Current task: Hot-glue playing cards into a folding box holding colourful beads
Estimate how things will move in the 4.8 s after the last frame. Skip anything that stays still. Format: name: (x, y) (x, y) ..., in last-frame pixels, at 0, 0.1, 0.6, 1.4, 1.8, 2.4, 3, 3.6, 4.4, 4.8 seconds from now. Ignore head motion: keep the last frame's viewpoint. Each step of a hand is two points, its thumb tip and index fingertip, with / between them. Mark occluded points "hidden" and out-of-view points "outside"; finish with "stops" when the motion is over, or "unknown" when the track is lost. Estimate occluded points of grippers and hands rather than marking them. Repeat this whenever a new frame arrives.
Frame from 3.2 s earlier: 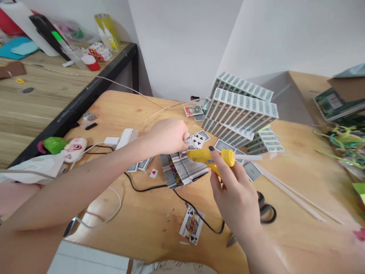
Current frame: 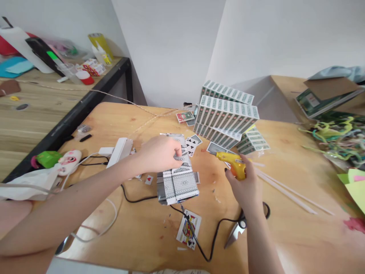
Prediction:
yellow hot glue gun: (234, 161) (229, 164) (222, 169) (226, 174) stops
playing-card box with colourful bead interior: (177, 173) (176, 173) (169, 172) (171, 172) (172, 172) stops
left hand: (177, 162)/(177, 162) (176, 162)/(176, 162) (166, 162)/(167, 161) (165, 151)/(171, 155) (169, 155)/(176, 156) (172, 156)/(177, 158) (174, 159)/(173, 166) (174, 158)/(172, 165) (166, 152)/(165, 164) (159, 146)/(157, 163)
right hand: (229, 170)/(239, 157) (225, 171)/(236, 159) (218, 173)/(230, 164) (178, 158)/(173, 154) (181, 157)/(176, 158) (187, 157)/(180, 155) (184, 160)/(177, 162) (192, 155)/(185, 155) (201, 152)/(197, 153) (203, 154)/(204, 165)

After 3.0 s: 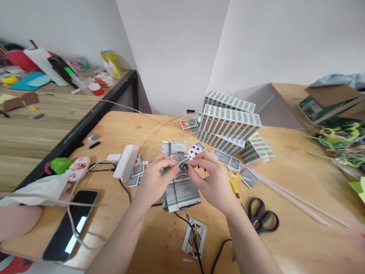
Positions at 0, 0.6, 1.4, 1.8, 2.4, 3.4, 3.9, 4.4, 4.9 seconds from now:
left hand: (180, 166)/(179, 173) (180, 165)/(179, 172) (172, 159)/(172, 170) (166, 154)/(164, 170) (174, 160)/(180, 163) (176, 160)/(180, 168) (174, 158)/(179, 160) (176, 159)/(180, 159) (175, 160)/(177, 167)
right hand: (190, 166)/(183, 168) (197, 161)/(191, 162) (206, 159)/(202, 160) (208, 161)/(209, 172) (190, 167)/(182, 166) (189, 169)/(183, 170) (188, 167)/(181, 167) (182, 171)/(175, 174) (195, 162)/(190, 164)

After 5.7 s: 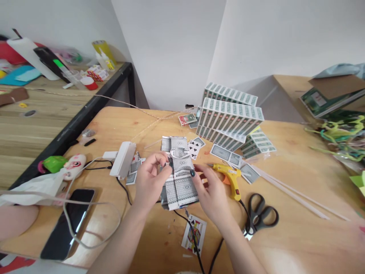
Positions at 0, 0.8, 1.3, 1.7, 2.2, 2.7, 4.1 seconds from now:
playing-card box with colourful bead interior: (179, 174) (180, 167) (180, 169) (181, 169) (184, 171) (184, 170) (186, 159)
left hand: (168, 167)/(161, 171) (175, 159)/(180, 154) (176, 160)/(177, 170) (179, 159)/(176, 173) (182, 162)/(182, 172) (184, 162)/(182, 174) (186, 170)/(187, 174)
right hand: (194, 173)/(192, 169) (190, 188)/(193, 168) (190, 189)/(193, 169) (188, 189)/(196, 166) (190, 179)/(192, 158) (202, 171)/(198, 159) (195, 186)/(189, 170)

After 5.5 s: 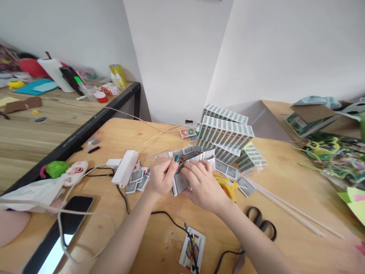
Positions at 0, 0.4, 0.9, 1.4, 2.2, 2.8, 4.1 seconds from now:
playing-card box with colourful bead interior: (187, 164) (187, 164) (188, 166) (190, 166) (190, 167) (187, 161) (196, 166)
left hand: (177, 160)/(171, 175) (180, 163)/(174, 178) (179, 195)/(181, 187) (178, 197)/(178, 190) (178, 197)/(177, 192) (177, 180)/(182, 180) (186, 186)/(189, 190)
right hand: (184, 185)/(179, 172) (184, 185)/(179, 173) (185, 188)/(179, 179) (184, 189)/(177, 183) (185, 189)/(180, 184) (194, 177)/(192, 168) (203, 176)/(202, 180)

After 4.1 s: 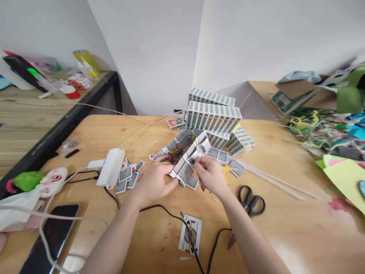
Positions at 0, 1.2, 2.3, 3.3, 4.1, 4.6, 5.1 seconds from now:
left hand: (176, 178)/(180, 182) (152, 175)/(150, 176) (159, 182)/(161, 175) (165, 183)/(166, 174) (166, 178)/(170, 178) (166, 184)/(170, 176) (166, 178)/(168, 188)
right hand: (193, 165)/(193, 169) (172, 176)/(173, 169) (173, 181)/(175, 169) (175, 181)/(178, 170) stops

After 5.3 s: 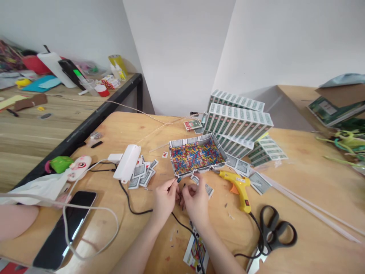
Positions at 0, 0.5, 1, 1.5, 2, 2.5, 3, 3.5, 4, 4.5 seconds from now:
left hand: (177, 181)/(179, 193) (178, 184)/(183, 183) (178, 183)/(184, 184) (178, 183)/(184, 191) (179, 183)/(180, 194) (180, 183)/(181, 193) (178, 182)/(178, 192) (180, 181)/(180, 190) (178, 178)/(175, 193) (163, 184)/(167, 185)
right hand: (184, 187)/(191, 176) (185, 188)/(191, 174) (184, 188)/(192, 174) (185, 188)/(193, 172) (185, 189)/(193, 171) (186, 187)/(190, 173) (186, 186)/(186, 176) (181, 184)/(188, 174) (177, 182)/(187, 174) (175, 183)/(184, 181)

